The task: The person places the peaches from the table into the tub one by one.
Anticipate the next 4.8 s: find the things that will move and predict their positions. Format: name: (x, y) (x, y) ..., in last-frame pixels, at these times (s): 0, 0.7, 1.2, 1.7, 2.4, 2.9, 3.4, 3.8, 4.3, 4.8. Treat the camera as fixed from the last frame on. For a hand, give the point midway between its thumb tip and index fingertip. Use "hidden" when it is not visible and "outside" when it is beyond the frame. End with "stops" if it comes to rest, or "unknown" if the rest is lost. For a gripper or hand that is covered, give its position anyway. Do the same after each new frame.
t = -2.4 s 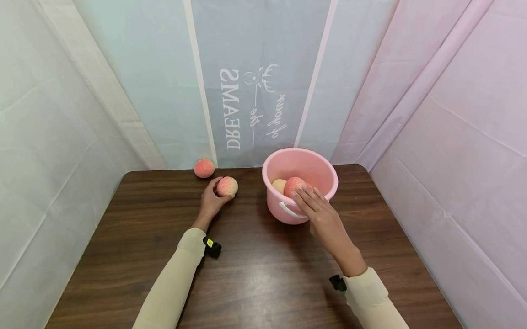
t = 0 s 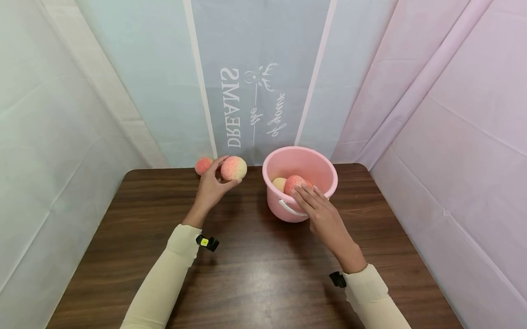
yellow and pink peach: (234, 169) (237, 163) (243, 161) (251, 159) (261, 158) (268, 159) (274, 161) (277, 163) (281, 185) (281, 185)
left hand: (237, 168) (241, 162) (248, 160) (255, 157) (264, 158) (273, 157) (278, 161) (281, 163) (279, 162) (257, 159)

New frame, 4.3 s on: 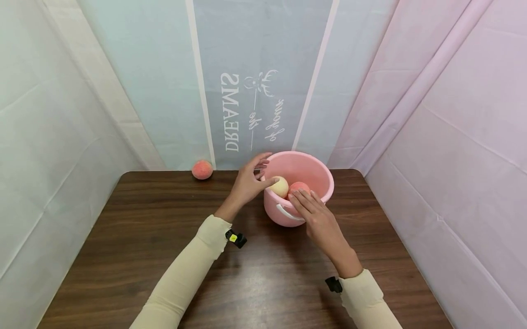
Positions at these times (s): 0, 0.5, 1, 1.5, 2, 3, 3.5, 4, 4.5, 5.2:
mostly red-pink peach: (202, 170) (202, 170) (202, 170) (202, 170) (202, 169) (202, 169) (202, 170) (206, 168) (219, 164) (234, 154)
left hand: (278, 166) (256, 163) (227, 168) (211, 166) (205, 167) (206, 168) (206, 169) (209, 166) (222, 163) (235, 154)

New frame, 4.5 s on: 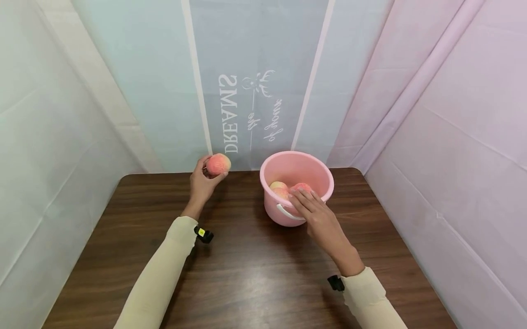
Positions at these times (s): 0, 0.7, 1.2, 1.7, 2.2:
mostly red-pink peach: (218, 165) (232, 156) (246, 155) (261, 161) (269, 164)
left hand: (221, 164) (234, 155) (249, 155) (264, 161) (273, 164)

